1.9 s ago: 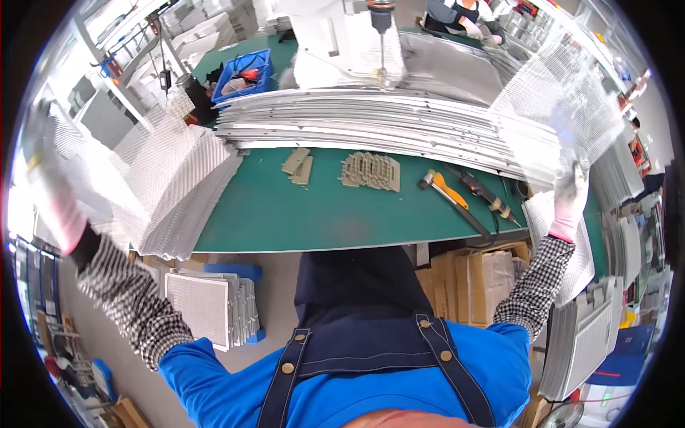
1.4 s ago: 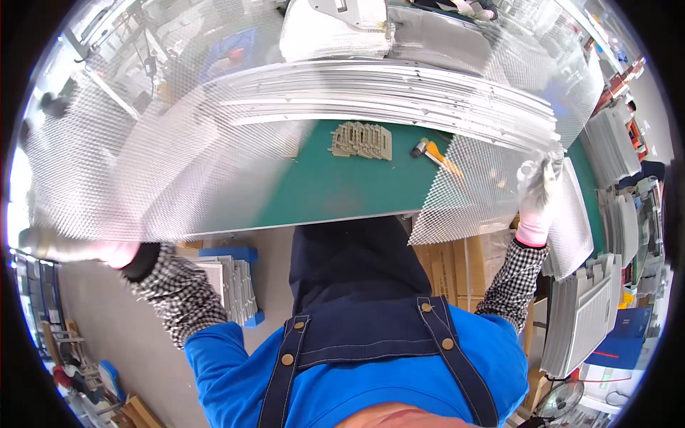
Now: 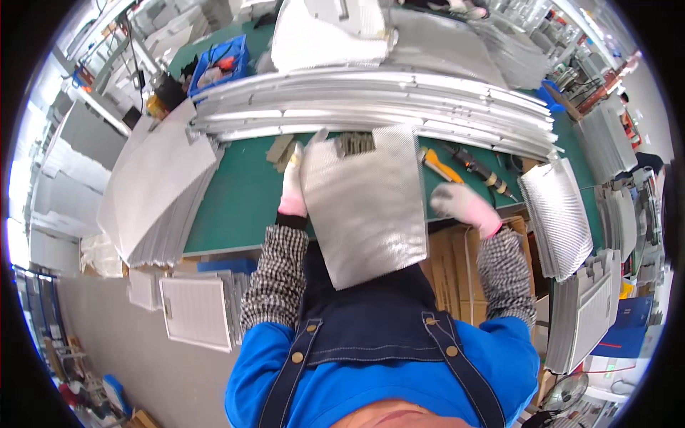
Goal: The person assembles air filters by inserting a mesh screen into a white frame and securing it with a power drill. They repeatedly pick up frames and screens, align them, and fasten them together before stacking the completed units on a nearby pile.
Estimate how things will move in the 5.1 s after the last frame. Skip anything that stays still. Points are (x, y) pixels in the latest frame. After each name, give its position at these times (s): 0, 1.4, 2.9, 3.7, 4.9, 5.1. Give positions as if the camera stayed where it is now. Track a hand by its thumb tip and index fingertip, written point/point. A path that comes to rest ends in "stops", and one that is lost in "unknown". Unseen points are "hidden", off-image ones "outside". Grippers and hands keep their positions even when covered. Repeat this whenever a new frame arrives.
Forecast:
notched silver mesh sheet: (444, 45) (444, 45) (444, 45) (433, 40) (365, 228) (361, 221)
left hand: (298, 145)/(326, 134) (302, 149)/(331, 143) (294, 150)/(325, 142) (294, 149)/(325, 146) (283, 152)/(309, 143) (282, 148)/(302, 139)
right hand: (432, 194)/(433, 189) (459, 104)/(460, 93) (494, 62)/(504, 60) (487, 60)/(492, 60) (423, 247)/(417, 227) (423, 241)/(419, 225)

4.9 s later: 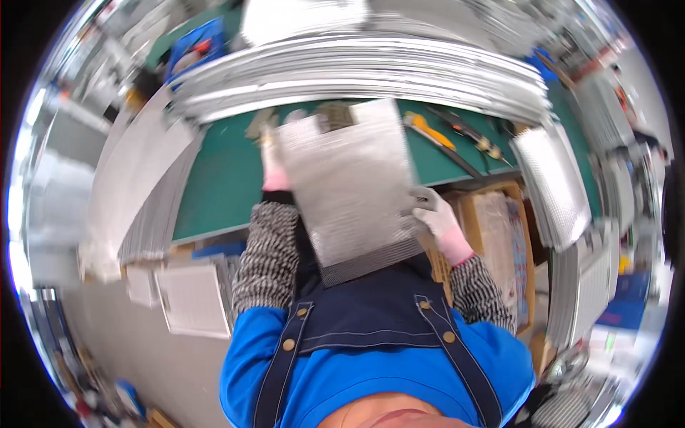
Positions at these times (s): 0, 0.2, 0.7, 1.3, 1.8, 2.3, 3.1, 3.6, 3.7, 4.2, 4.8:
notched silver mesh sheet: (353, 198) (351, 191) (327, 182) (336, 191) hidden hidden hidden hidden hidden hidden hidden
notched silver mesh sheet: (554, 184) (554, 184) (568, 178) (449, 143) (370, 200) (369, 200) (349, 154) (348, 197) (341, 202) (376, 224) (405, 261)
left hand: (260, 128)/(287, 115) (258, 124)/(279, 112) (250, 128)/(263, 116) (261, 124)/(274, 113) (262, 125)/(314, 109) (260, 124)/(312, 107) (162, 139)/(190, 85) (206, 87)/(216, 51) (185, 97)/(201, 62) (278, 193)/(319, 154) (293, 271)/(343, 196)
right hand: (416, 213)/(407, 192) (415, 207)/(409, 190) (543, 184)/(550, 168) (483, 154)/(484, 137) (422, 176)/(414, 162) (421, 178)/(424, 155) (412, 170)/(405, 147) (411, 199)/(399, 170) (413, 205)/(398, 170) (412, 240)/(408, 230) (371, 139)/(379, 122)

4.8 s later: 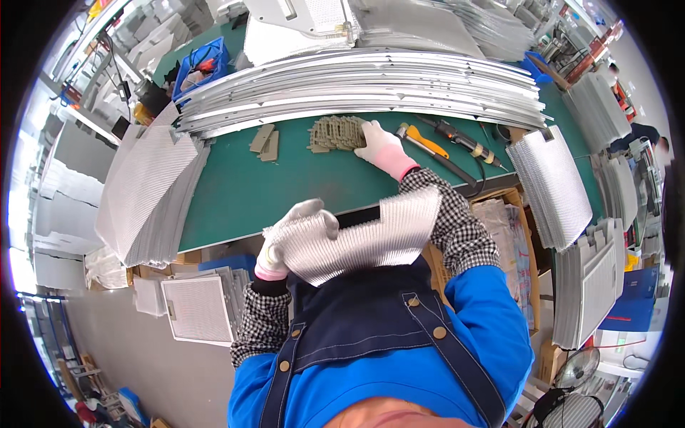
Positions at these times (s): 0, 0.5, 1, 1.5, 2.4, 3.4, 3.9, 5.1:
notched silver mesh sheet: (359, 244) (355, 220) (352, 224) (356, 226) (354, 226) (351, 205) (350, 208) (349, 219)
small olive plastic handle insert: (358, 133) (355, 133) (347, 157) (345, 155) (351, 170) (329, 156) (330, 157) (356, 180)
long white metal frame strip: hidden hidden hidden hidden hidden (403, 77) (422, 70) (299, 177)
left hand: (273, 255)/(322, 197) (286, 172)/(322, 151) (291, 177)/(309, 152) (334, 182)/(317, 170) (343, 184)/(344, 161) (286, 161)/(287, 148) (282, 160)/(283, 150) (292, 191)/(296, 191)
right hand: (360, 151)/(368, 135) (375, 134)/(369, 125) (364, 151)/(353, 144) (366, 152)/(357, 149) (370, 169)/(369, 158) (397, 76)/(394, 68) (444, 71)/(441, 62) (347, 169)/(343, 157)

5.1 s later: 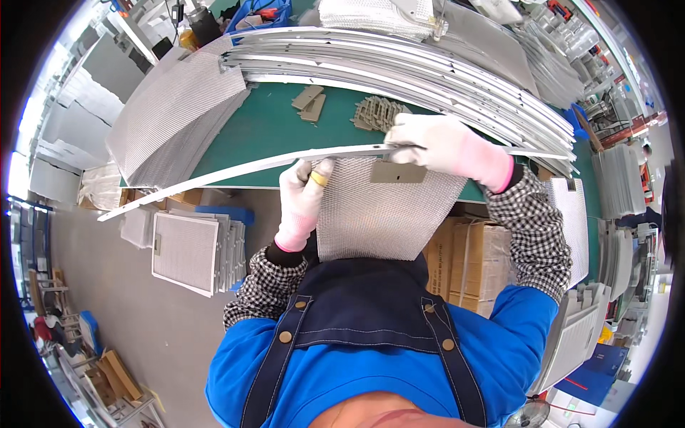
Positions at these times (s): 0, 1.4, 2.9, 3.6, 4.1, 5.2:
notched silver mesh sheet: (380, 210) (369, 222) (421, 167) (411, 164) (438, 152) (370, 234)
small olive plastic handle insert: (398, 172) (346, 177) (461, 103) (444, 85) (492, 88) (298, 239)
long white metal frame strip: (342, 152) (366, 158) (464, 83) (454, 71) (496, 72) (285, 248)
left hand: (331, 164)/(333, 165) (297, 172)/(282, 171) (347, 182)/(348, 181) (327, 174)/(331, 170) (332, 194)/(334, 186) (342, 184)/(342, 172)
right hand: (396, 160)/(393, 146) (414, 171)/(405, 148) (474, 201)/(467, 189) (468, 196)/(463, 189) (487, 197)/(482, 190) (407, 192)/(405, 182)

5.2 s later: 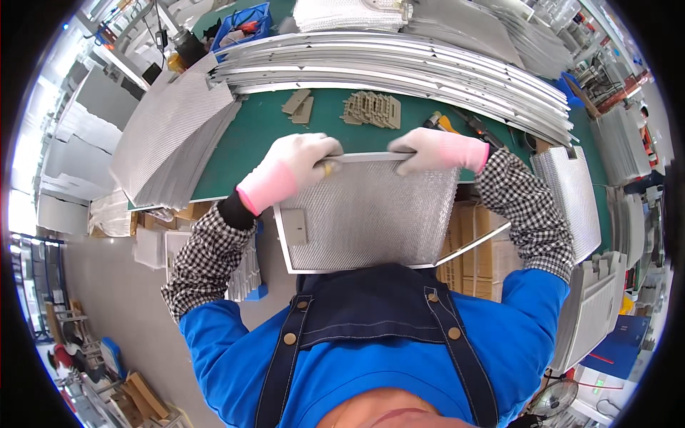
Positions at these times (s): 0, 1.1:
long white metal frame strip: (283, 235) (300, 240)
left hand: (332, 167)/(331, 156) (398, 163)/(398, 155)
right hand: (398, 169)/(396, 161) (426, 171)/(423, 163)

